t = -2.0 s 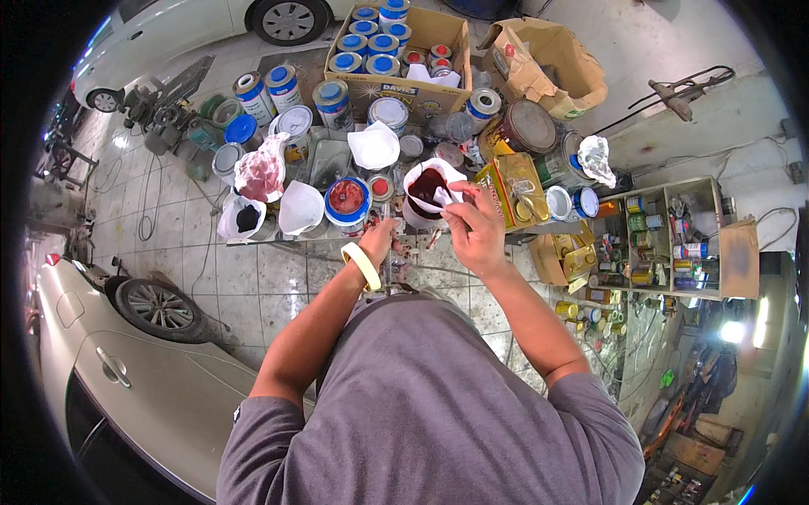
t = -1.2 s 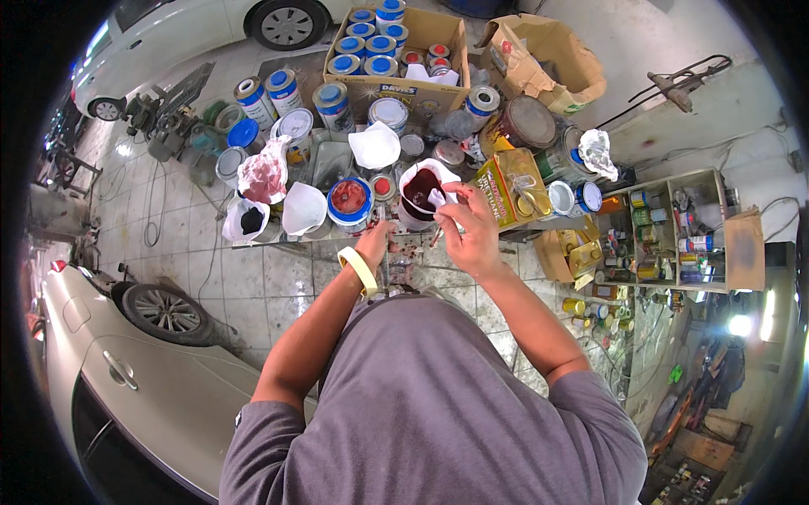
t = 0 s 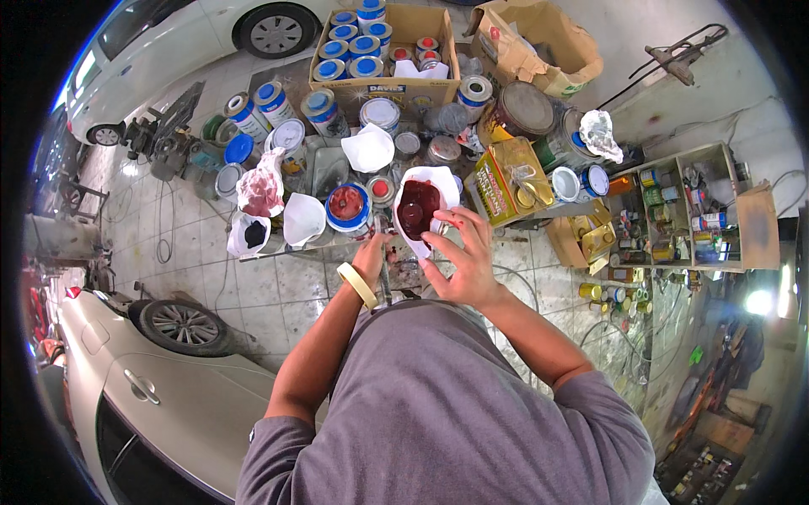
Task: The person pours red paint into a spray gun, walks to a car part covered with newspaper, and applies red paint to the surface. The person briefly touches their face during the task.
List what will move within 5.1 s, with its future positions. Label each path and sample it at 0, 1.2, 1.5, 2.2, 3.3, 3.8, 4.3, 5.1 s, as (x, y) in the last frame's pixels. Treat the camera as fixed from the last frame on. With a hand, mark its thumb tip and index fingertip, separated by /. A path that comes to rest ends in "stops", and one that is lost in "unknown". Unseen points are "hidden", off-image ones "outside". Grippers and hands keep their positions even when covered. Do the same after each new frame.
metal spray gun with cup: (389, 246) (353, 273) (363, 272) (382, 228) (379, 228) (377, 232) (360, 248) (359, 248)
white paper paint strainer: (422, 207) (365, 221) (383, 221) (420, 204) (415, 202) (408, 203) (381, 208) (376, 207)
small can of red paint: hidden (438, 201) (452, 204) (453, 182) (464, 180) (461, 187) (448, 206) (438, 196)
left hand: (385, 234)/(392, 242) (343, 251)/(358, 257) (356, 250)/(366, 262) (386, 231)/(394, 243) (385, 234)/(393, 241) (379, 237)/(387, 242) (361, 244)/(367, 255) (359, 244)/(369, 250)
right hand: (430, 262)/(430, 237) (430, 215)/(449, 191) (442, 216)/(466, 191) (464, 203)/(459, 150) (462, 202)/(478, 155) (464, 213)/(475, 164) (441, 222)/(459, 192) (430, 227)/(444, 194)

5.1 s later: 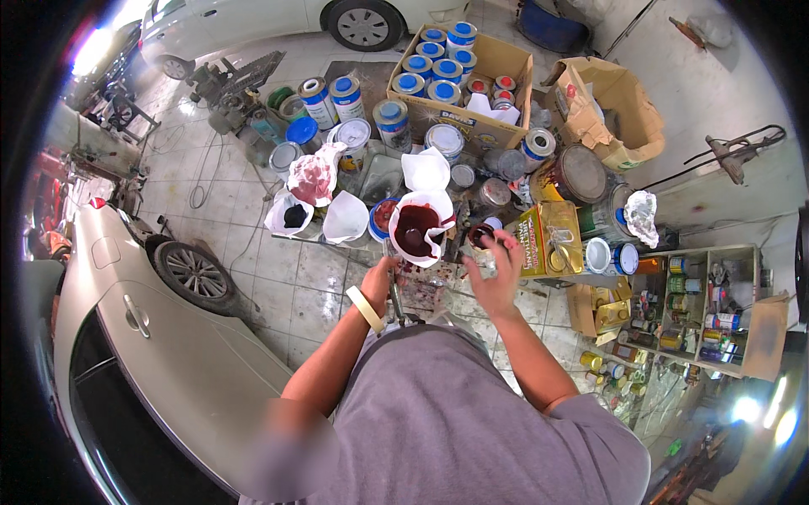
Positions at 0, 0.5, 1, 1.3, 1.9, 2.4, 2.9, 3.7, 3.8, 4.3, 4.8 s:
metal spray gun with cup: (391, 261) (420, 248) (429, 241) (436, 240) (437, 256) (379, 280) (296, 277) (173, 250) (163, 230) (178, 167) (190, 146)
white paper paint strainer: (418, 229) (426, 220) (436, 208) (451, 209) (498, 215) (491, 228) stops
round metal cup lid: hidden hidden hidden hidden hidden hidden hidden (153, 206) (149, 188) (164, 138) (198, 132)
left hand: (392, 258)/(400, 266) (401, 255)/(411, 258) (407, 250)/(411, 261) (414, 249)/(416, 260) (411, 269)/(417, 282) (364, 301)/(373, 309) (286, 301)/(295, 309) (170, 244)/(177, 243) (162, 225)/(169, 223) (175, 164)/(178, 170) (187, 148)/(189, 153)
right hand: (463, 263)/(486, 236) (443, 234)/(451, 225) (454, 230)/(460, 221) (469, 232)/(477, 222) (505, 231)/(512, 227) (432, 241)/(429, 208) (390, 216)/(374, 184) (156, 222)/(159, 206) (152, 206)/(155, 192) (159, 154)/(166, 142) (214, 139)/(221, 119)

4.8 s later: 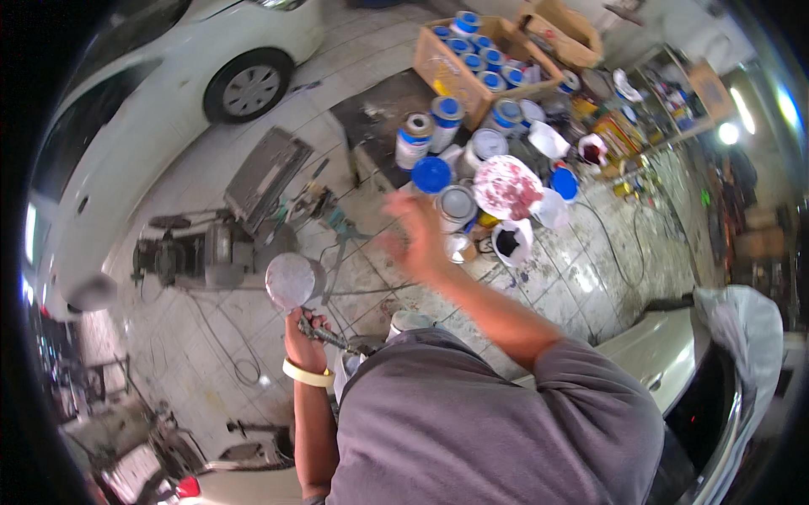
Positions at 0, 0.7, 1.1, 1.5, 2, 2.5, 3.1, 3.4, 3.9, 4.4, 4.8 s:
metal spray gun with cup: (297, 304) (220, 318) (154, 344) (113, 352) (99, 345) (76, 329) (63, 329) (63, 341) (57, 347) (60, 369) (61, 389)
round metal cup lid: (289, 279) (218, 303) (150, 334) (107, 343) (86, 330) (74, 321) (61, 323) (58, 332) (55, 343) hidden hidden
red-stained white rag: (507, 188) (444, 97) (149, 287) (91, 304) (68, 322) (65, 325) (55, 315) hidden hidden hidden hidden
left hand: (296, 310)/(307, 311) (226, 341)/(237, 340) (158, 364)/(167, 363) (115, 361)/(121, 361) (97, 343)/(105, 341) (77, 336)/(80, 338) (64, 335)/(66, 334) (61, 338)/(64, 336) (59, 351)/(60, 349) (60, 369)/(60, 367) (58, 383)/(61, 384)
right hand: (386, 247)/(391, 212) (450, 104)/(447, 91) (151, 262)/(154, 256) (94, 287)/(97, 289) (83, 340)/(84, 341) (72, 330)/(74, 325) (57, 321)/(61, 323) (52, 337)/(53, 339) (50, 348)/(51, 347) unknown

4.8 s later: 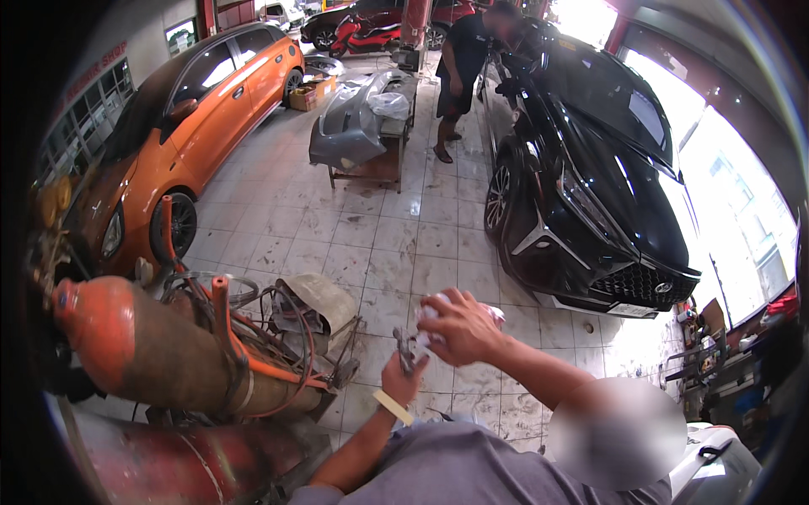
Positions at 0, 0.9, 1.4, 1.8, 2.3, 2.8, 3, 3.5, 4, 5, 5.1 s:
metal spray gun with cup: (404, 348) (319, 181) (276, 136) (268, 109) (251, 102) (274, 85) (286, 78) (303, 68) (341, 56) (362, 41) (368, 41)
round metal cup lid: hidden hidden hidden (270, 101) (249, 96) (276, 80) (289, 74) (307, 66) (346, 53) (367, 40) (372, 40)
red-stained white rag: (427, 331) (324, 144) (292, 115) (287, 103) (260, 104) (296, 92) (295, 90) (301, 76) (329, 63) (355, 45) (359, 45)
left hand: (428, 355)/(417, 360) (331, 174)/(332, 185) (285, 132)/(282, 141) (266, 111)/(269, 118) (250, 102)/(252, 107) (271, 86)/(273, 90) (283, 79)/(284, 83) (300, 69)/(302, 73) (336, 55)/(336, 60) (358, 42)/(359, 44) (360, 43)/(362, 44)
right hand: (435, 341)/(427, 326) (330, 146)/(322, 143) (278, 115)/(267, 115) (275, 95)/(272, 101) (266, 96)/(258, 106) (300, 87)/(301, 88) (297, 86)/(296, 87) (297, 72)/(299, 76) (329, 60)/(335, 62) (355, 43)/(357, 45) (360, 43)/(362, 45)

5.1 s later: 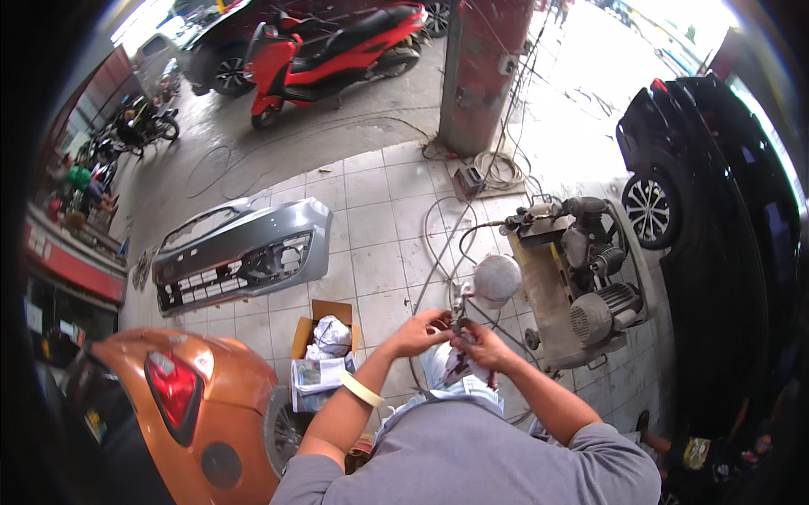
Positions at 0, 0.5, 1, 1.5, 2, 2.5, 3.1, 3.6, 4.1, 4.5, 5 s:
metal spray gun with cup: (477, 295) (445, 142) (413, 76) (417, 47) (463, 36) (501, 35) (534, 33) (546, 20) (537, 8) stops
round metal cup lid: (497, 276) (456, 128) (421, 69) (426, 42) (472, 32) (509, 34) (541, 32) (551, 20) (540, 8) stops
red-stained white rag: (463, 366) (440, 184) (405, 96) (400, 59) (443, 44) (482, 36) (517, 33) (535, 21) (534, 9) (531, 4) (542, 7)
left hand: (449, 333)/(450, 320) (298, 318)/(298, 327) (323, 176)/(320, 182) (353, 86)/(353, 88) (371, 82)/(368, 85) (438, 36)/(433, 38) (457, 37)/(456, 35) (505, 16)/(504, 17) (503, 18)/(504, 20) outside outside
right hand: (454, 342)/(457, 326) (429, 166)/(431, 165) (398, 87)/(400, 89) (402, 50)/(406, 55) (447, 39)/(449, 42) (486, 34)/(488, 36) (522, 31)/(523, 34) (537, 20)/(538, 22) (533, 8)/(533, 9) stops

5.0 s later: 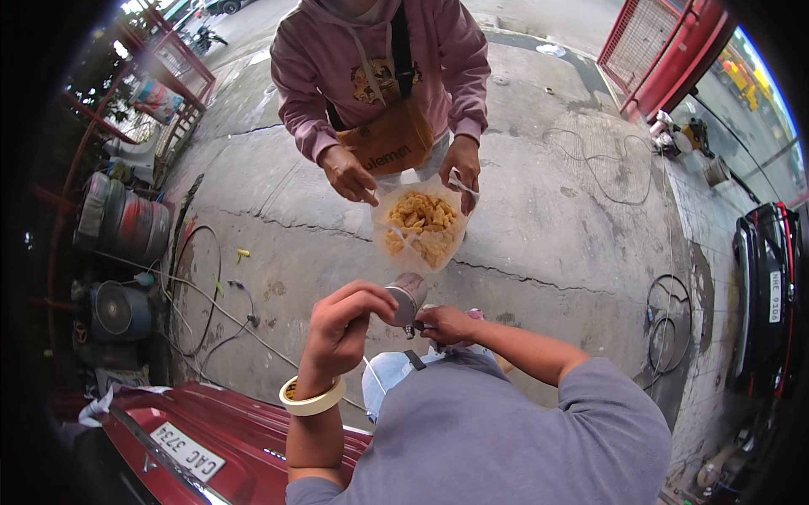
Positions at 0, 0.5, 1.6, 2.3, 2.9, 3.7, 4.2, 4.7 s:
metal spray gun with cup: (407, 313) (381, 316) (276, 298) (215, 233) (237, 222) (144, 204) (109, 202) (105, 210)
round metal cup lid: (407, 290) (395, 300) (275, 282) (218, 223) (237, 212) (144, 194) (108, 192) (103, 204)
red-stained white rag: (475, 317) (451, 331) (298, 324) (216, 258) (234, 251) (147, 225) (113, 222) (110, 219)
blue air hose with coupler: (249, 321) (249, 321) (249, 321) (249, 321) (244, 279) (109, 248) (127, 238) (130, 223)
left hand: (379, 314)/(387, 309) (441, 229)/(444, 226) (121, 376)/(117, 376) (218, 308)/(220, 308) (236, 275)/(241, 275) (94, 244)/(97, 240) (115, 234)/(118, 232) (115, 227)/(118, 227)
right hand: (425, 337)/(419, 325) (403, 344)/(397, 332) (284, 316)/(282, 306) (213, 256)/(214, 253) (234, 244)/(237, 243) (143, 222)/(147, 220) (108, 220)/(111, 221) (105, 222)/(109, 222)

